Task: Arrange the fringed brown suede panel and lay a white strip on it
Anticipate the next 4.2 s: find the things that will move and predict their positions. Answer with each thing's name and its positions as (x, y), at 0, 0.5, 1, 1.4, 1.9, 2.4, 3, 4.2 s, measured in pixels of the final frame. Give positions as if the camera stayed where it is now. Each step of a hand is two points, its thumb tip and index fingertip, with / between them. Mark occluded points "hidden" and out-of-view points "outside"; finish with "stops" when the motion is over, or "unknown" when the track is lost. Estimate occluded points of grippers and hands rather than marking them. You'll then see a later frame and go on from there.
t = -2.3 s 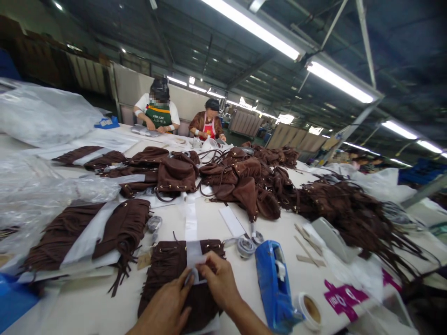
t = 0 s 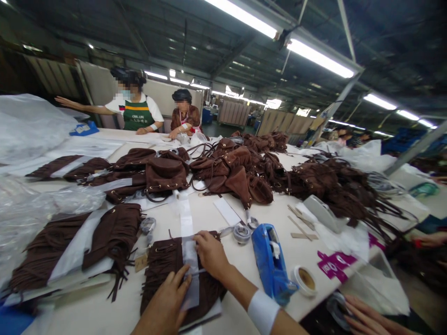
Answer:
white translucent paper strip: (190, 272) (190, 275) (192, 276) (192, 278) outside outside outside (190, 302)
left hand: (176, 302)/(191, 278) (176, 305)/(191, 280) (180, 302)/(195, 282) (184, 301)/(197, 281) (185, 303)/(194, 284) stops
right hand: (198, 246)/(193, 238) (195, 266)/(192, 249) (197, 270)/(192, 250) (195, 277)/(192, 250) outside outside outside (199, 286)/(201, 298)

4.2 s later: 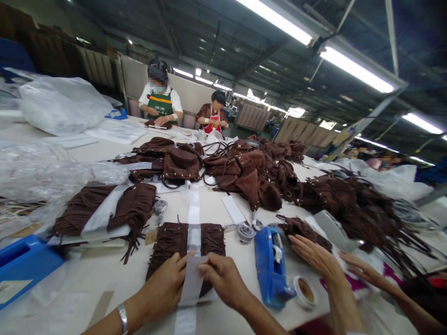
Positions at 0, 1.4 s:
white translucent paper strip: (193, 277) (193, 263)
right hand: (202, 266)/(203, 277) (198, 252)/(201, 245)

